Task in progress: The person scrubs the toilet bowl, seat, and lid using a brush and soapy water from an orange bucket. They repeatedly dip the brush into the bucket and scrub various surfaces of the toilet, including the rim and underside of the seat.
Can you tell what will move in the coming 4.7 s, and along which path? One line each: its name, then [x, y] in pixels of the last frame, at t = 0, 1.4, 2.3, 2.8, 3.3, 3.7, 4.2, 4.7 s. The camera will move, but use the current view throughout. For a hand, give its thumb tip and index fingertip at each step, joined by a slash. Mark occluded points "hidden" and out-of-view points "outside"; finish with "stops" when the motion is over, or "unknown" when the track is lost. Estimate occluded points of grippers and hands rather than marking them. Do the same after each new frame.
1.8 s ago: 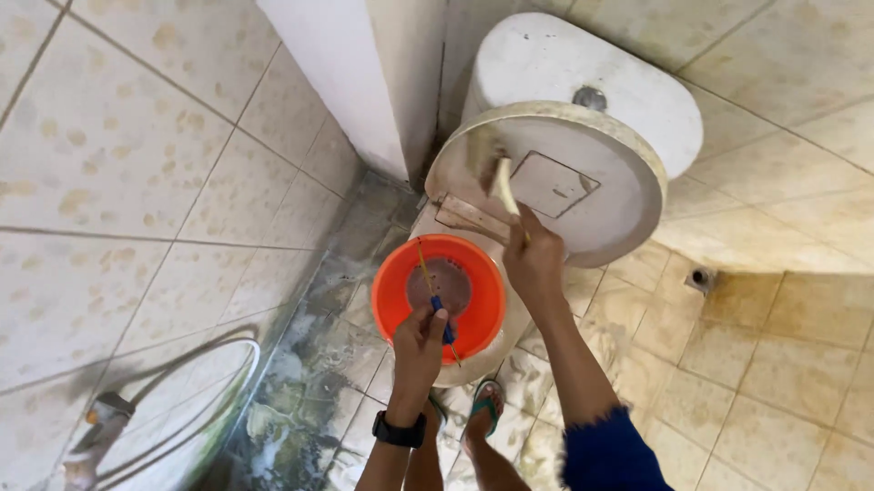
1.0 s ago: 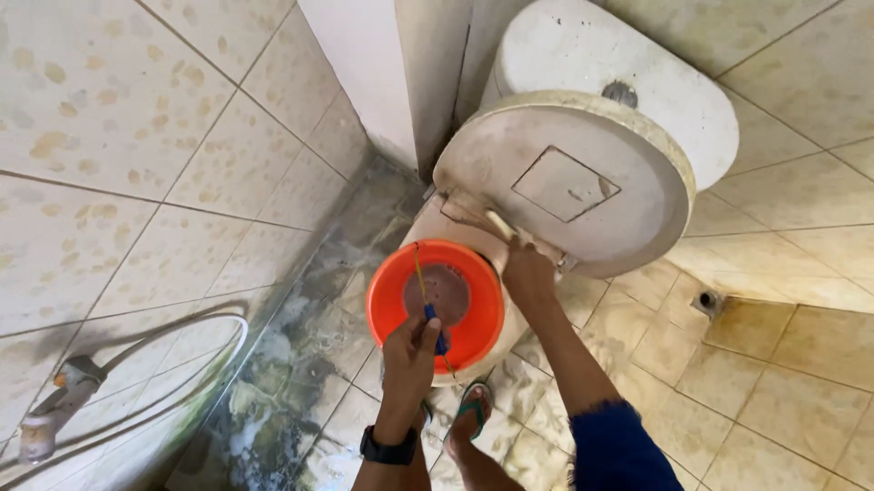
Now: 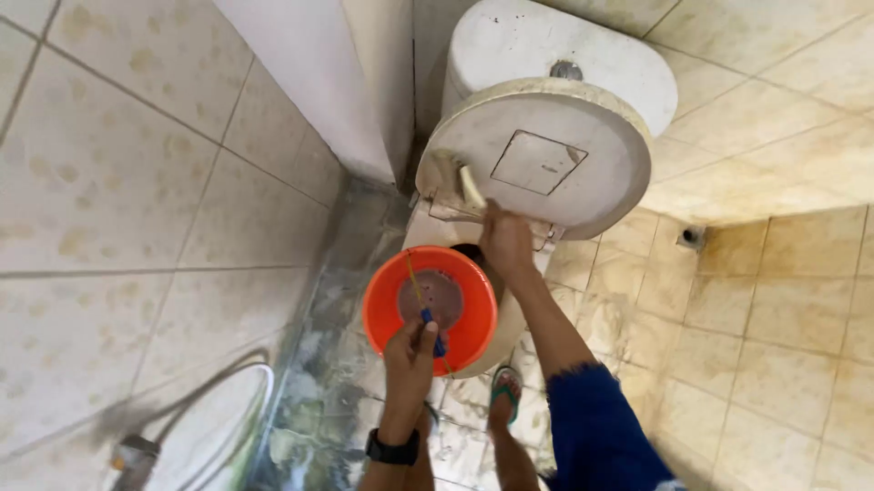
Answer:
orange plastic bucket: [429, 310] [444, 305] [446, 299] [442, 305] [441, 306] [432, 303] [410, 300] [426, 298]
wide cream-handled brush: [466, 184] [547, 197] [513, 236] [539, 244] [503, 236] [485, 231] [515, 234] [540, 245]
right hand: [491, 218]/[484, 201] [566, 244]/[571, 234] [520, 263]/[522, 253] [544, 258]/[539, 257] [508, 252]/[515, 245] [487, 243]/[499, 242] [516, 253]/[517, 259] [538, 260]/[541, 270]

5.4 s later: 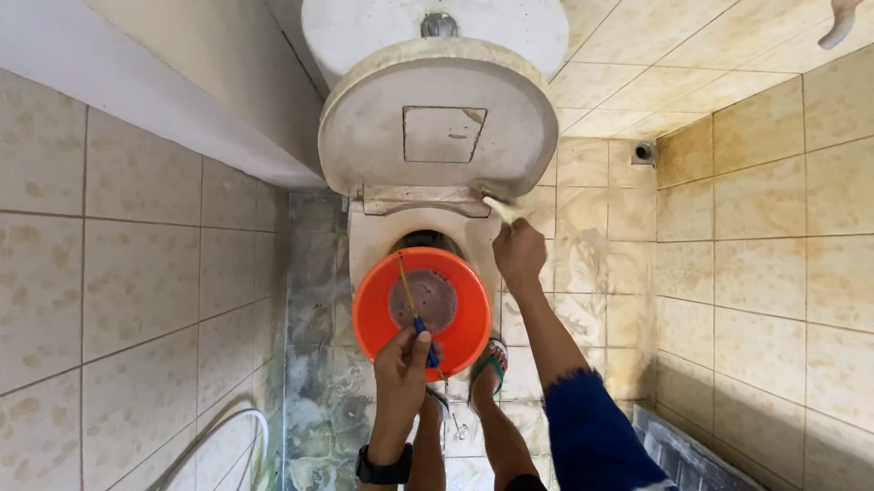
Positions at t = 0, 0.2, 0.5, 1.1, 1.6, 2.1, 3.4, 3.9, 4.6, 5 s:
orange plastic bucket: [422, 312] [428, 310] [429, 307] [432, 300] [411, 313] [360, 317] [300, 319] [305, 314] [311, 314] [311, 309]
wide cream-handled brush: [498, 206] [523, 201] [513, 205] [500, 206] [479, 218] [485, 218] [419, 229] [352, 317] [365, 310] [395, 225]
left hand: [426, 332]/[438, 345] [429, 331]/[441, 343] [432, 327]/[443, 330] [428, 323]/[434, 306] [403, 334]/[417, 332] [355, 345]/[363, 361] [306, 341]/[318, 361] [302, 332]/[319, 341] [304, 335]/[323, 336] [304, 332]/[317, 349]
right hand: [508, 227]/[511, 244] [524, 223]/[521, 235] [514, 224]/[507, 236] [508, 222]/[514, 231] [484, 237]/[492, 243] [495, 238]/[495, 244] [430, 253]/[440, 252] [372, 348]/[377, 335] [386, 346]/[394, 334] [408, 245]/[414, 242]

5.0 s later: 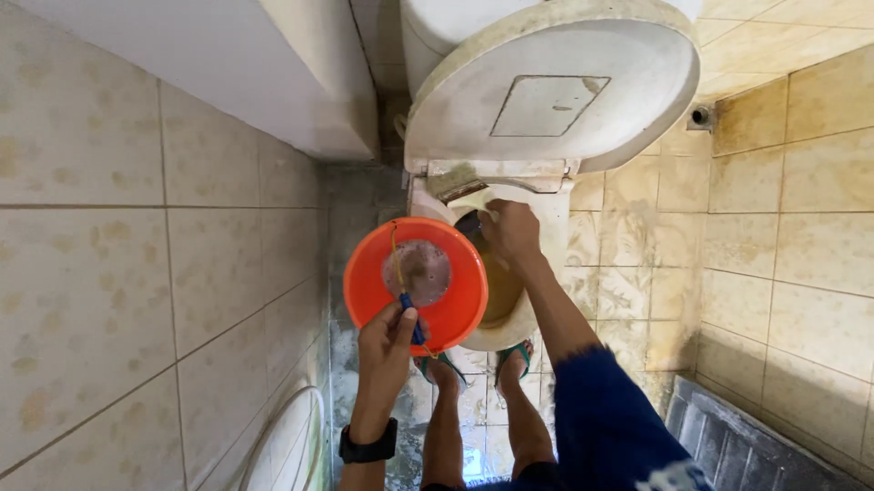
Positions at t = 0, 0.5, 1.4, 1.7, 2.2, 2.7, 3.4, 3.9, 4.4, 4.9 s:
orange plastic bucket: [415, 285] [419, 282] [433, 275] [440, 276] [441, 276] [447, 280] [450, 280] [447, 282] [443, 284] [416, 294]
wide cream-handled brush: [466, 194] [509, 191] [547, 188] [524, 181] [558, 181] [596, 176] [520, 189] [545, 201] [502, 197] [465, 191]
left hand: [411, 309]/[424, 326] [421, 308]/[431, 325] [425, 301]/[437, 300] [431, 301]/[444, 319] [432, 300]/[442, 312] [440, 301]/[451, 317] [443, 299]/[452, 306] [436, 302]/[446, 317] [433, 306]/[443, 317] [400, 325]/[411, 330]
right hand: [482, 215]/[485, 212] [506, 212]/[517, 213] [557, 213]/[561, 210] [540, 206]/[542, 215] [566, 210]/[570, 209] [597, 203]/[601, 221] [527, 220]/[527, 215] [549, 226]/[551, 228] [514, 229]/[520, 213] [483, 220]/[490, 226]

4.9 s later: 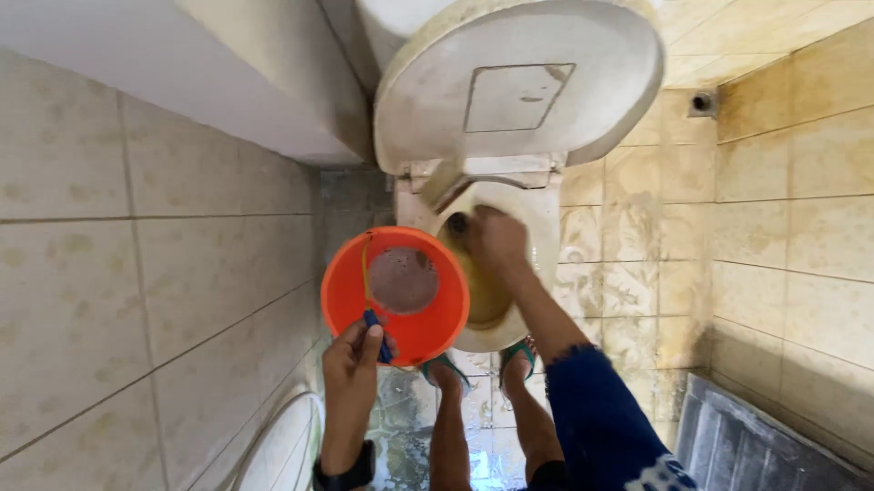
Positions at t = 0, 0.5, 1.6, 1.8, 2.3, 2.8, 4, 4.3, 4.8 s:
orange plastic bucket: [395, 296] [375, 330] [422, 351] [422, 348] [427, 351] [453, 355] [496, 341] [498, 337] [481, 344]
wide cream-handled brush: [452, 192] [416, 223] [529, 196] [510, 206] [549, 231] [552, 283] [625, 181] [597, 177] [619, 187]
left hand: [378, 327]/[390, 333] [377, 357]/[394, 372] [417, 389]/[433, 402] [416, 383]/[432, 393] [425, 382]/[441, 396] [445, 388]/[458, 401] [485, 373]/[492, 370] [483, 372]/[485, 363] [469, 376]/[472, 364]
right hand: [471, 221]/[479, 226] [447, 241]/[441, 230] [535, 213]/[547, 225] [523, 242]/[526, 229] [563, 265]/[557, 243] [564, 309]/[570, 306] [631, 202]/[633, 204] [611, 198]/[613, 191] [625, 211]/[628, 209]

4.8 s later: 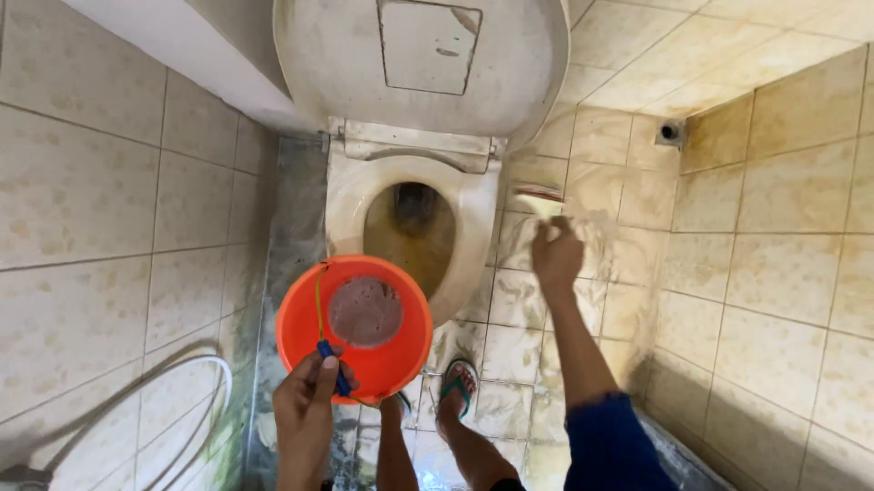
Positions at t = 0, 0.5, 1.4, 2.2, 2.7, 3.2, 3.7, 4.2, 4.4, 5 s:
orange plastic bucket: [354, 329] [344, 330] [294, 321] [266, 322] [274, 336] [291, 383] [304, 403] [368, 404] [392, 406] [413, 375]
wide cream-handled brush: [539, 198] [472, 171] [381, 160] [325, 183] [337, 192] [355, 211] [349, 253] [366, 250] [359, 224] [359, 234]
left hand: [330, 359]/[342, 349] [327, 355]/[342, 368] [287, 357]/[302, 353] [271, 358]/[290, 354] [280, 380]/[301, 370] [297, 420]/[315, 409] [317, 437]/[329, 419] [382, 452]/[387, 434] [411, 440]/[424, 425] [427, 371]/[451, 366]
right hand: [542, 222]/[547, 221] [481, 190]/[482, 193] [387, 175]/[399, 180] [344, 197]/[352, 191] [361, 202]/[368, 204] [378, 222]/[383, 217] [383, 262]/[389, 256] [401, 255]/[397, 253] [384, 227]/[394, 223] [396, 231]/[388, 216]

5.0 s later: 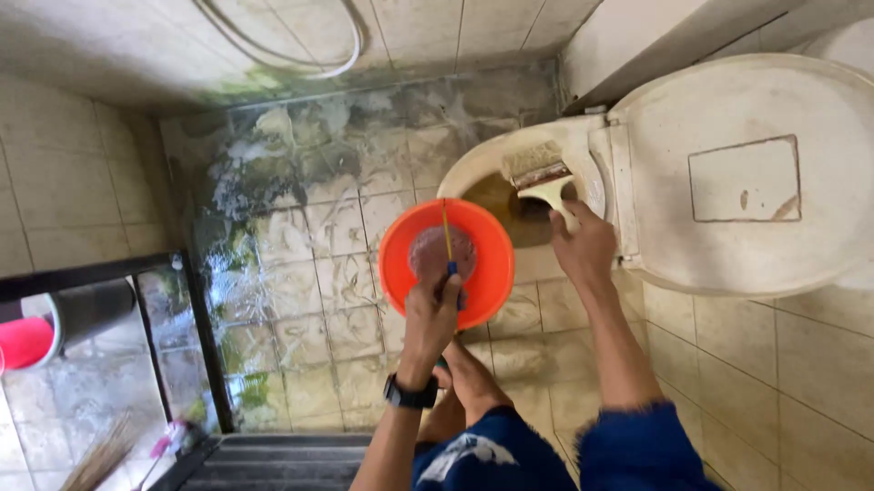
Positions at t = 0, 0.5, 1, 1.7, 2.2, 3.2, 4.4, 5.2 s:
orange plastic bucket: [447, 263] [473, 275] [473, 275] [474, 256] [449, 277] [448, 285] [464, 318] [485, 328]
wide cream-handled brush: [542, 180] [483, 261] [512, 269] [534, 184] [576, 172] [491, 215] [521, 262] [553, 269]
left hand: [455, 275]/[464, 296] [474, 296]/[486, 306] [478, 295]/[495, 303] [463, 290]/[475, 293] [441, 308]/[449, 308] [442, 315]/[454, 320] [460, 346]/[468, 358] [475, 354]/[486, 366]
right hand: [554, 215]/[563, 203] [482, 279]/[486, 281] [543, 299]/[544, 285] [544, 212]/[543, 208] [576, 190]/[581, 188] [516, 226]/[509, 233] [536, 286]/[539, 275] unknown

